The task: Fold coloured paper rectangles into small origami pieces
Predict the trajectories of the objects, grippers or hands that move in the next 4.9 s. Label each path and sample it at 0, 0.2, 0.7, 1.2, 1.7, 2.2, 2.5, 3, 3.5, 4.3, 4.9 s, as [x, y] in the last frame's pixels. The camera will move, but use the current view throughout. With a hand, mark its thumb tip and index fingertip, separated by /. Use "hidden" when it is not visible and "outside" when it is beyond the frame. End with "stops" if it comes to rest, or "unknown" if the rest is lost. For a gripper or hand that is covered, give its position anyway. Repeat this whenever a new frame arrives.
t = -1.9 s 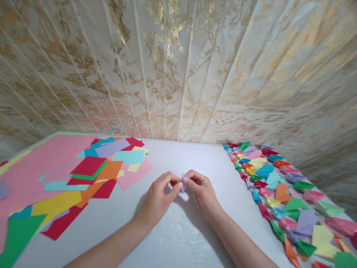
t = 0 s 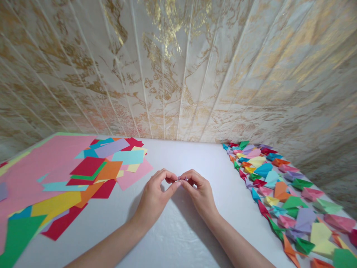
right hand: [180, 180]/[178, 183] [179, 179]/[178, 183] [180, 182]/[175, 184] [180, 182]/[176, 184] [180, 180]/[180, 183] [180, 178]/[180, 178] [181, 179]/[186, 176] [178, 185]/[174, 183] [180, 184]/[175, 181] [180, 180]/[184, 173] [181, 180]/[183, 172]

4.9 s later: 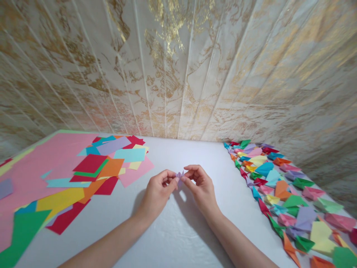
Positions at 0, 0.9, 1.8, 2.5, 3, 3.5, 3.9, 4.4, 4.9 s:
left hand: [180, 177]/[178, 182] [177, 176]/[172, 178] [184, 184]/[177, 191] [180, 181]/[173, 187] [175, 182]/[175, 187] [172, 175]/[175, 177] [173, 176]/[176, 177] stops
right hand: [182, 177]/[184, 170] [182, 177]/[187, 176] [181, 177]/[183, 183] [184, 174]/[182, 171] [180, 180]/[178, 180] [182, 178]/[181, 181] stops

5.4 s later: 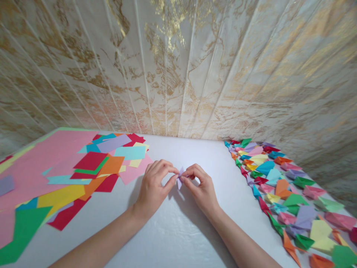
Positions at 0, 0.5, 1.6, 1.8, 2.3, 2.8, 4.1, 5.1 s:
small lavender origami crane: [180, 177] [180, 177] [179, 179] [178, 181] [179, 178] [187, 185] [303, 266] [303, 266]
red paper square: [91, 161] [91, 161] [91, 161] [91, 161] [91, 161] [91, 161] [91, 161] [156, 182]
left hand: [175, 174]/[178, 175] [176, 175]/[177, 177] [176, 174]/[176, 179] [176, 174]/[175, 179] [178, 174]/[178, 173] [188, 193]/[188, 183] [173, 233]/[181, 229] unknown

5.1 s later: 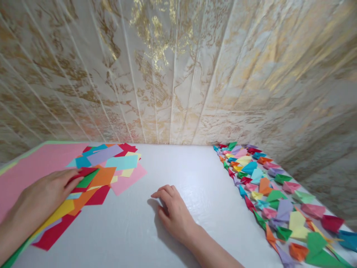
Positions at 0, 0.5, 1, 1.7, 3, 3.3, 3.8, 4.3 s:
red paper square: [148, 190] [181, 198] [176, 195] [176, 197] stops
right hand: [165, 209]/[151, 198] [185, 205]/[178, 202] [185, 197]/[181, 192] [185, 197]/[185, 204] [186, 195]/[182, 197] [180, 197]/[182, 195] [188, 200]/[185, 190] [185, 201]/[179, 195]

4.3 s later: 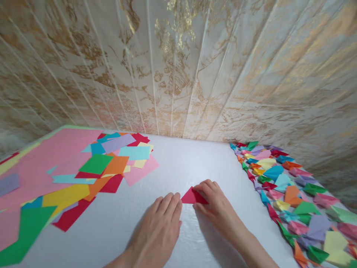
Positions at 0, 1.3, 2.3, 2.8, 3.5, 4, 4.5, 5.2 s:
red paper square: [192, 197] [186, 203] [181, 194] [182, 192] [182, 192] [182, 192] [182, 194] [179, 197]
left hand: [178, 216]/[181, 203] [188, 228]/[184, 202] [171, 222]/[181, 201] [172, 221]/[183, 199] [177, 220]/[181, 199] [175, 219]/[174, 202] [173, 221]/[174, 207] [167, 210]/[177, 189]
right hand: [199, 201]/[194, 194] [197, 206]/[186, 208] [188, 192]/[185, 191] [185, 188]/[184, 190] [185, 188]/[182, 189] [179, 197]/[181, 190] [194, 197]/[183, 184] [191, 199]/[178, 186]

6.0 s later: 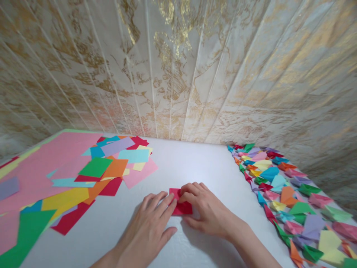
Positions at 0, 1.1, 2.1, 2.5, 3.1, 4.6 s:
red paper square: [180, 203] [176, 194] [178, 194] [180, 194] [180, 194] [179, 190]
left hand: [172, 221]/[178, 201] [166, 213]/[179, 199] [169, 213]/[176, 201] [170, 213]/[176, 202] [168, 213]/[172, 202] [169, 213]/[182, 193]
right hand: [187, 213]/[179, 205] [185, 193]/[179, 193] [186, 193]/[179, 194] [180, 194]/[178, 194] [199, 205]/[184, 185] [186, 190]/[185, 195]

